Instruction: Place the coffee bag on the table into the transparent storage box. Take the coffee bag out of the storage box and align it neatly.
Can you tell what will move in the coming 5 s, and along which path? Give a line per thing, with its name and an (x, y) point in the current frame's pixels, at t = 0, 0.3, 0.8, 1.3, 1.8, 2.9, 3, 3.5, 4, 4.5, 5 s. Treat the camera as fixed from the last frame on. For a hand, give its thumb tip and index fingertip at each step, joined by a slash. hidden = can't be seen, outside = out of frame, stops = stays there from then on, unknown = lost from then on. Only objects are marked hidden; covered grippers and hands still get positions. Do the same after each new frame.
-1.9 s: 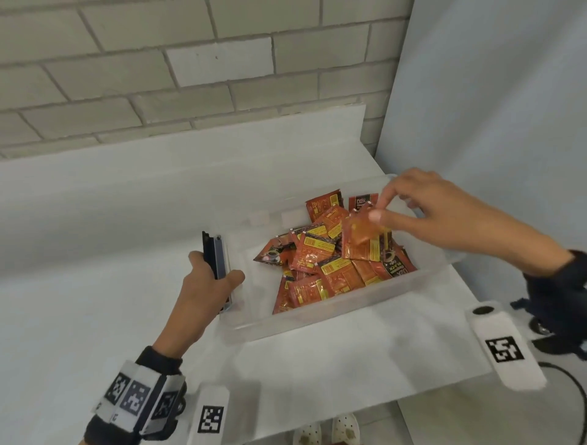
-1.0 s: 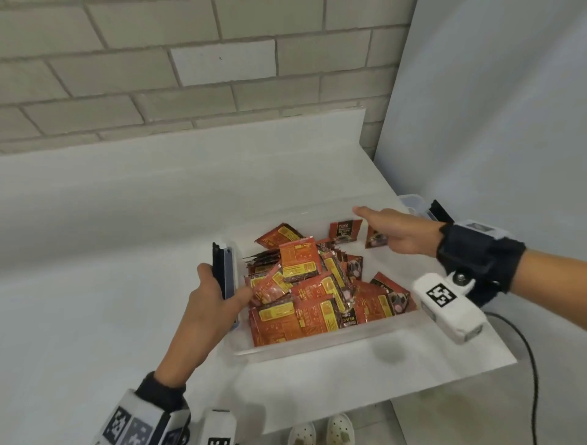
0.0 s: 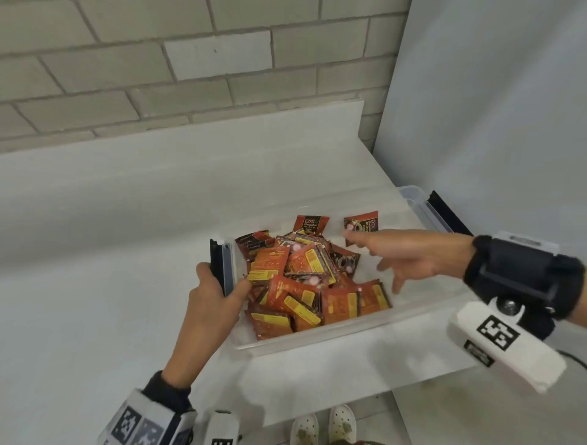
loose pile of orange coffee bags: (301, 283) (300, 284) (300, 284) (300, 284) (300, 284) (301, 281) (298, 281) (291, 281) (276, 282) (275, 277) (274, 277)
orange and black coffee bag: (361, 225) (361, 225) (371, 232) (380, 239) (336, 229) hidden hidden hidden hidden hidden hidden
small bunch of orange coffee bags: (360, 300) (391, 298) (375, 270) hidden hidden hidden hidden hidden hidden hidden hidden
left hand: (249, 273)/(224, 268) (251, 272)/(226, 267) (251, 273)/(228, 266) (252, 274)/(228, 265) (254, 274)/(227, 266) (275, 270)/(247, 222) (275, 273)/(252, 224) (273, 273)/(253, 225) (259, 274)/(242, 231) (253, 334)/(276, 309) (259, 334)/(275, 311)
right hand: (344, 240)/(351, 240) (393, 304)/(368, 271) (368, 270)/(364, 272) (361, 237)/(357, 237) (343, 234)/(334, 232) (320, 231)/(313, 260) (297, 238)/(284, 276) (293, 228)/(279, 262) (302, 245)/(287, 283) (300, 313)/(307, 258) (293, 310)/(293, 297)

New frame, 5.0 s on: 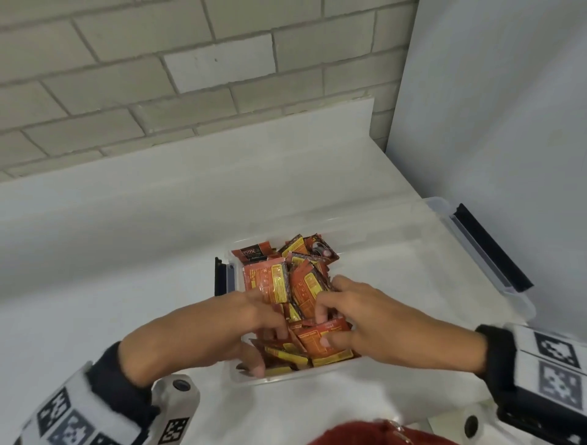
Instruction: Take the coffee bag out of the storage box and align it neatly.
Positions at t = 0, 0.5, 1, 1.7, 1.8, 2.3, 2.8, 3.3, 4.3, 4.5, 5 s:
loose pile of orange coffee bags: (289, 305) (305, 332) (329, 318) stops
stack of orange coffee bags: hidden (313, 303) (368, 244) (408, 210) (413, 199) (405, 211) (404, 201) (396, 196) (392, 190) stops
left hand: (276, 365)/(292, 338) (277, 292)/(289, 293) (354, 205)/(356, 217) (392, 169)/(395, 122) (408, 154)/(386, 117) (424, 179)/(449, 203) (406, 183)/(423, 184) (393, 188)/(405, 178) (391, 184)/(388, 166) (393, 179)/(392, 163) (385, 183)/(389, 171)
right hand: (312, 336)/(311, 322) (330, 296)/(350, 300) (383, 206)/(378, 238) (404, 201)/(407, 176) (408, 192)/(414, 164) (402, 213)/(411, 186) (432, 197)/(439, 185) (428, 201)/(421, 196) (429, 199)/(417, 189) (420, 203)/(413, 187) (404, 214)/(405, 191)

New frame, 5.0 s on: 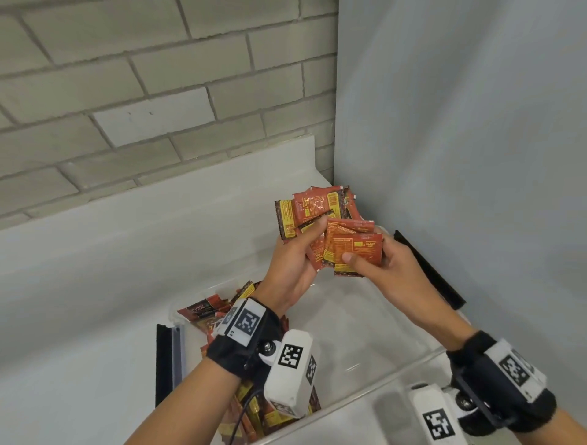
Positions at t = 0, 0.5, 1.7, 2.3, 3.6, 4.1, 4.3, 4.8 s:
stack of orange coffee bags: (330, 229) (334, 225) (344, 227) (341, 222) (362, 230) (358, 240) (350, 242) (345, 251)
left hand: (325, 222)/(329, 209) (317, 215)/(325, 203) (328, 225)/(327, 198) (317, 218)/(315, 207) (344, 228)/(350, 218) (370, 247)/(384, 232) (361, 217)/(382, 221) (372, 257)/(376, 248)
right hand: (344, 253)/(343, 228) (356, 238)/(357, 214) (365, 230)/(370, 210) (373, 229)/(371, 212) (374, 225)/(360, 209) (369, 236)/(346, 221) (364, 236)/(375, 199) (335, 285)/(348, 210)

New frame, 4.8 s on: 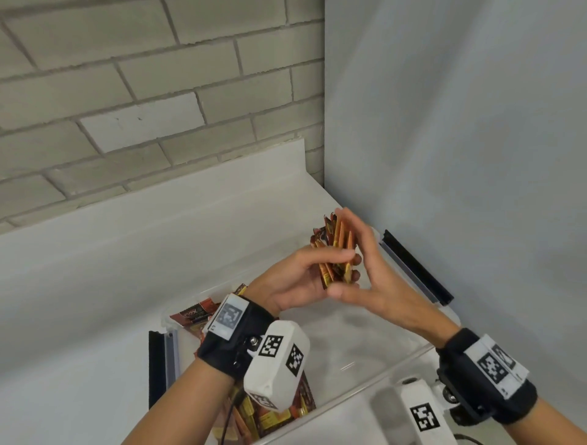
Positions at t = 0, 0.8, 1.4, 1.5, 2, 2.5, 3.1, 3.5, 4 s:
stack of orange coffee bags: (336, 251) (341, 270) (335, 262) (335, 254) (330, 254) (315, 253) (315, 256) (333, 262) (334, 254)
orange and black coffee bag: hidden hidden hidden hidden hidden (360, 232) (344, 249) (369, 260) (370, 238)
left hand: (363, 256)/(366, 248) (347, 227)/(371, 262) (351, 252)/(362, 257) (344, 244)/(361, 240) (342, 228)/(354, 234) (326, 229)/(339, 218) (330, 245)/(339, 230) (355, 254)/(361, 231) (353, 243)/(365, 226)
right hand: (326, 285)/(338, 211) (319, 302)/(325, 240) (334, 279)/(350, 208) (361, 245)/(367, 201) (344, 247)/(349, 216) (367, 227)/(368, 215) (353, 261)/(344, 235) (380, 276)/(381, 241) (392, 256)/(389, 251)

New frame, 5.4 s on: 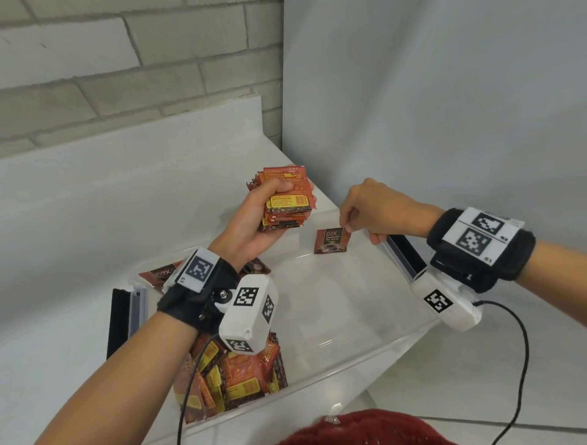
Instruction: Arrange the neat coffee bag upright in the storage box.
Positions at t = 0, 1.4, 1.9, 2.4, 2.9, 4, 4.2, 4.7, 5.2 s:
stack of orange coffee bags: (284, 196) (284, 208) (280, 199) (280, 197) (280, 196) (287, 201) (286, 204) (291, 211) (277, 196)
orange and black coffee bag: hidden (317, 204) (317, 192) (335, 241) (333, 242) (341, 269) stops
orange and black coffee bag: hidden hidden hidden hidden hidden hidden (304, 188) (327, 207) (317, 192)
left hand: (292, 183)/(304, 175) (303, 190)/(309, 161) (303, 182)/(301, 156) (287, 170)/(293, 161) (286, 174)/(293, 160) (306, 188)/(302, 162) (295, 172)/(315, 167) (311, 198)/(322, 182) (301, 179)/(299, 161)
right hand: (353, 225)/(347, 228) (342, 189)/(326, 176) (325, 205)/(329, 208) (340, 226)/(333, 230) (336, 230)/(329, 230) (318, 211)/(314, 197) (320, 204)/(319, 195) (329, 195)/(321, 196) (317, 207)/(312, 200)

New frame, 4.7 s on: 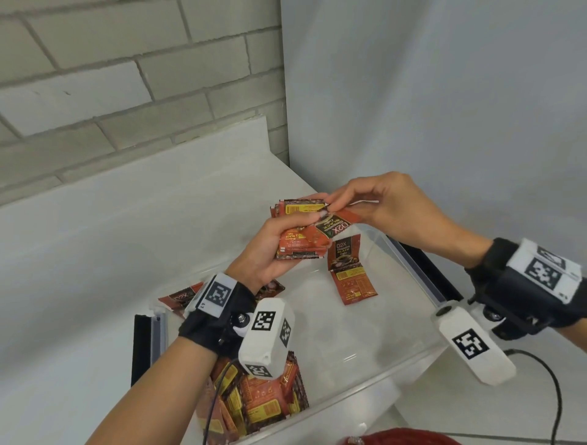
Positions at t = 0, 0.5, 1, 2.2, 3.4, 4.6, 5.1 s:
stack of orange coffee bags: (301, 229) (286, 215) (282, 209) (278, 209) (316, 278) (324, 239) (312, 238)
orange and black coffee bag: (354, 284) (354, 284) (350, 286) (344, 257) (345, 257) hidden (347, 262)
orange and black coffee bag: (336, 223) (324, 209) (364, 310) (347, 258) (346, 258) hidden (348, 263)
orange and black coffee bag: hidden hidden hidden hidden hidden (332, 232) (344, 230)
left hand: (320, 215)/(329, 198) (308, 197)/(305, 179) (290, 187)/(293, 183) (288, 186)/(290, 181) (342, 284)/(341, 279) (308, 194)/(340, 206) (312, 198)/(335, 206)
right hand: (336, 212)/(329, 212) (325, 224)/(320, 217) (371, 295)/(363, 296) (356, 237)/(347, 230) (360, 251)/(358, 260) (334, 239)/(341, 214) (359, 232)/(353, 224)

